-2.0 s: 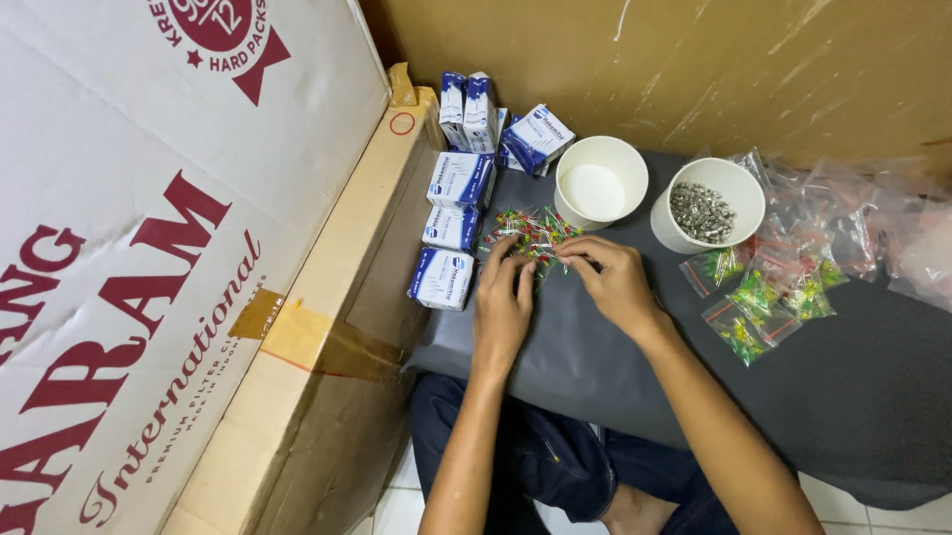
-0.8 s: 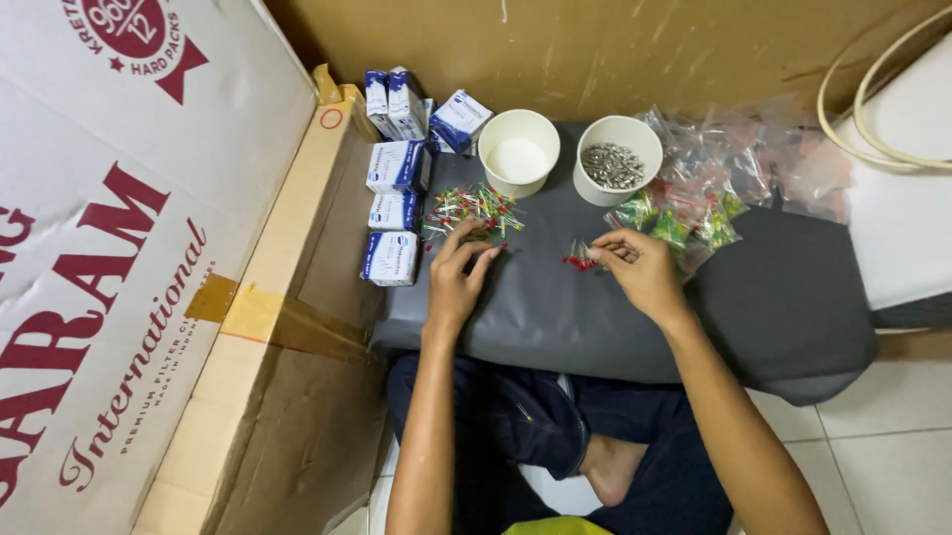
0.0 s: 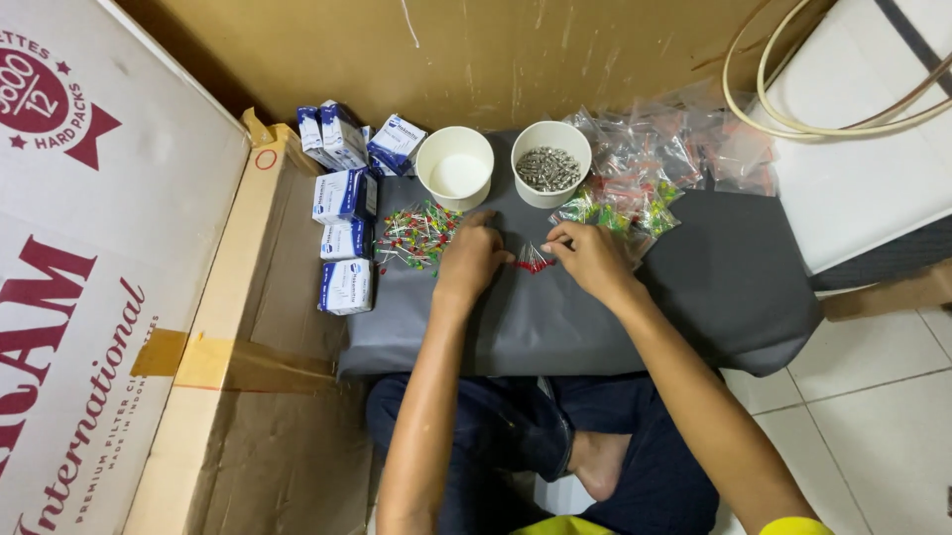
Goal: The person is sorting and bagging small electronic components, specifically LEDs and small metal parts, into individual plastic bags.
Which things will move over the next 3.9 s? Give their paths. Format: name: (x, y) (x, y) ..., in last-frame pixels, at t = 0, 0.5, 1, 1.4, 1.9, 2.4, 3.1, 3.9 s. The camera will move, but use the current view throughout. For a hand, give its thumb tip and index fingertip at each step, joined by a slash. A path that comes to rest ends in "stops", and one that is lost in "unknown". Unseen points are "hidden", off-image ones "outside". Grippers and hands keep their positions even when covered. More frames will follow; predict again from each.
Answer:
left hand: (511, 261)/(501, 253) (509, 266)/(502, 253) (519, 269)/(524, 261) (524, 272)/(528, 263) (533, 280)/(529, 267) (533, 277)/(528, 266) (525, 273)/(518, 264) (442, 259)/(435, 245)
right hand: (549, 249)/(548, 241) (560, 267)/(550, 253) (557, 272)/(551, 261) (553, 275)/(547, 262) (548, 276)/(546, 262) (548, 273)/(544, 263) (562, 263)/(548, 251) (493, 253)/(480, 243)

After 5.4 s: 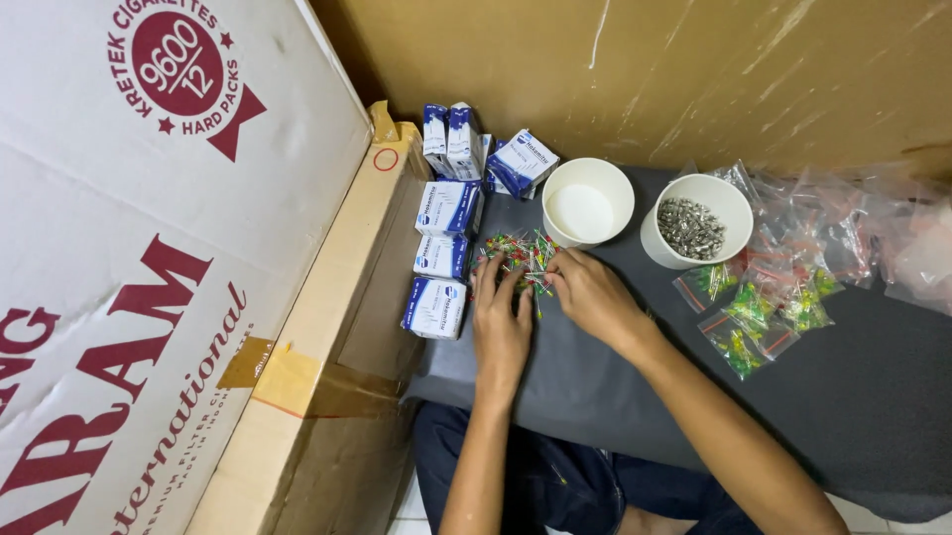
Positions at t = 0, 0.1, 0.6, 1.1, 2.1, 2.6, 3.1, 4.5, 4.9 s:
red LED: hidden hidden hidden (534, 280) (608, 325) (694, 369) (683, 367) (665, 335) hidden
left hand: (530, 290)/(523, 270) (531, 288)/(525, 271) (536, 292)/(530, 276) (533, 291)/(520, 268) (606, 340)/(604, 331) (698, 375)/(701, 366) (685, 366)/(686, 364) (639, 330)/(636, 322) (655, 354)/(645, 332)
right hand: (553, 276)/(552, 274) (554, 277)/(553, 275) (550, 283)/(548, 279) (548, 281)/(545, 277) (617, 337)/(618, 325) (691, 375)/(692, 359) (689, 368)/(687, 358) (670, 340)/(676, 339) (676, 342)/(676, 342)

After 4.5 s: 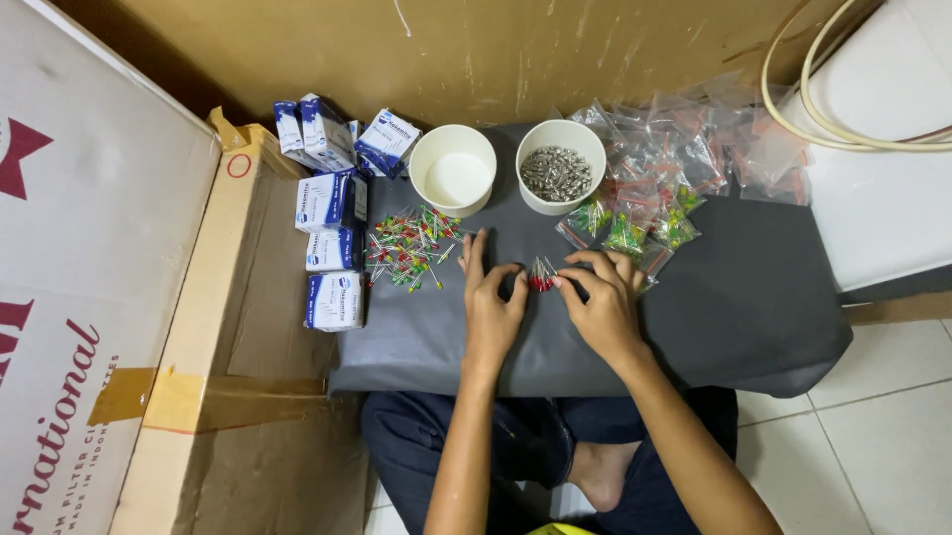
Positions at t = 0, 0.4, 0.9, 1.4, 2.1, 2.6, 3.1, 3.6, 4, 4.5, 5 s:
red LED: hidden hidden hidden hidden hidden hidden hidden hidden (418, 256) (491, 265) (543, 279)
left hand: (524, 277)/(521, 270) (542, 296)/(529, 277) (540, 299)/(524, 285) (539, 299)/(523, 285) (456, 282)/(450, 272) (411, 266)/(406, 255) (410, 266)/(405, 262) (403, 265)/(403, 265) (401, 265)/(404, 266) (423, 268)/(426, 270) (432, 269)/(431, 261)
right hand: (557, 280)/(563, 278) (561, 280)/(563, 280) (558, 287)/(557, 286) (553, 292)/(556, 287) (549, 280)/(546, 268) (426, 265)/(413, 258) (422, 248)/(411, 243) (420, 240)/(414, 240) (431, 255)/(424, 256) (497, 267)/(489, 264) (553, 280)/(546, 271)

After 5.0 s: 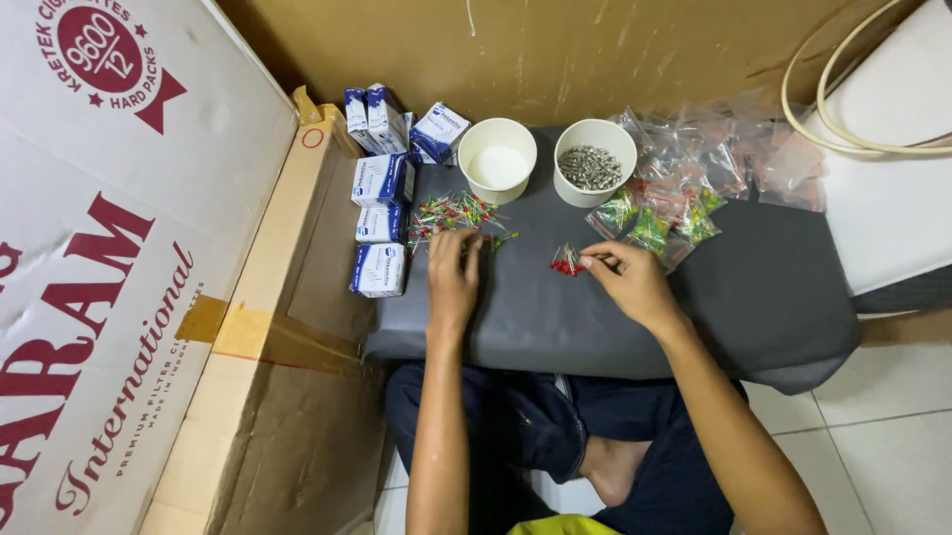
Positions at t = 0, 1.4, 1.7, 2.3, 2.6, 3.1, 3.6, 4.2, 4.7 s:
left hand: (479, 242)/(480, 234) (572, 266)/(576, 240) (567, 265)/(564, 247) (574, 271)/(567, 261) (518, 255)/(512, 245) (453, 244)/(450, 231) (447, 234)/(443, 226) (451, 232)/(448, 233) (452, 232)/(449, 232)
right hand: (587, 264)/(581, 255) (596, 269)/(588, 252) (610, 277)/(601, 261) (607, 270)/(601, 257) (562, 252)/(555, 240) (467, 233)/(457, 223) (461, 228)/(459, 225) (461, 220)/(461, 220) (460, 219)/(457, 217)

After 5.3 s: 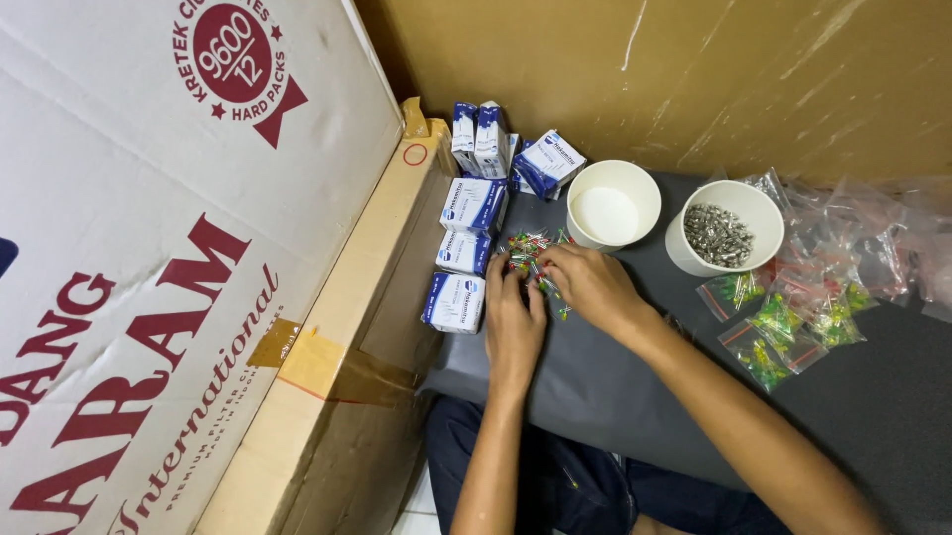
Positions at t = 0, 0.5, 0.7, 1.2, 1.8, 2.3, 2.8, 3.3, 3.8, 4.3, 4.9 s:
red LED: hidden hidden hidden (585, 280) (716, 343) (689, 356) hidden hidden hidden hidden hidden
red LED: hidden hidden hidden hidden (632, 326) (647, 341) hidden hidden hidden hidden hidden
left hand: (531, 286)/(526, 279) (543, 290)/(536, 276) (551, 293)/(542, 277) (543, 281)/(544, 274) (626, 332)/(624, 329) (644, 344)/(640, 341) (657, 354)/(657, 346) (652, 347)/(650, 339) (559, 306)/(558, 292) (536, 281)/(528, 268) (528, 281)/(525, 270)
right hand: (550, 269)/(542, 265) (559, 268)/(550, 265) (559, 270)/(549, 266) (589, 282)/(581, 273) (718, 347)/(716, 338) (697, 364)/(692, 356) (702, 363)/(696, 348) (719, 363)/(716, 354) (629, 314)/(624, 297) (566, 280)/(561, 268) (561, 279)/(555, 273)

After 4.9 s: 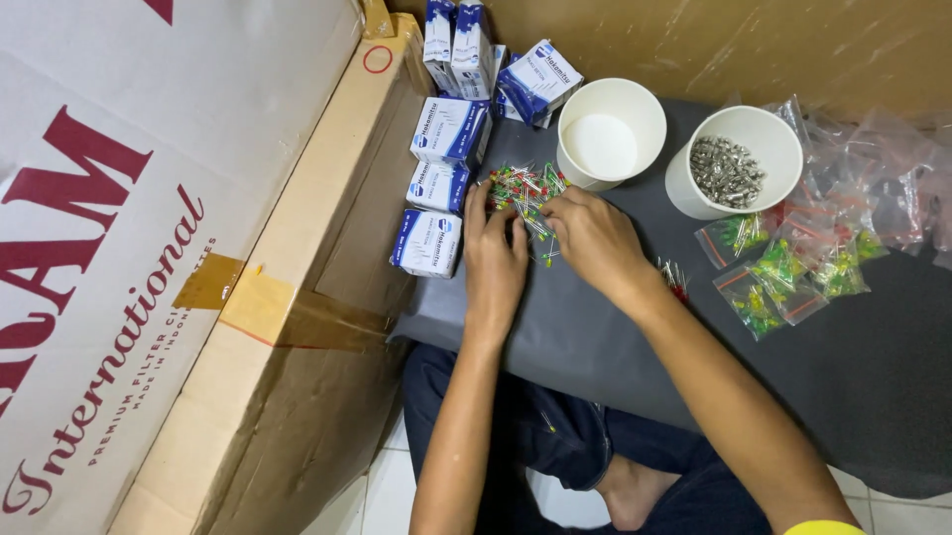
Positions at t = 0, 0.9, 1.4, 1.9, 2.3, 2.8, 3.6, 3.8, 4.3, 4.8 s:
red LED: hidden hidden hidden hidden hidden hidden (561, 221) (609, 247) (713, 304) (695, 303)
left hand: (517, 223)/(514, 211) (513, 223)/(510, 210) (516, 225)/(513, 214) (510, 229)/(510, 213) (517, 231)/(515, 222) (518, 231)/(517, 225) (520, 223)/(522, 217) (539, 237)/(538, 231) (660, 289)/(655, 288) (676, 304)/(664, 299)
right hand: (553, 222)/(547, 215) (558, 220)/(554, 221) (570, 226)/(566, 223) (566, 226)/(565, 227) (569, 217)/(568, 219) (571, 220)/(566, 221) (572, 226)/(566, 219) (618, 253)/(621, 239) (720, 303)/(715, 300) (709, 307)/(699, 297)

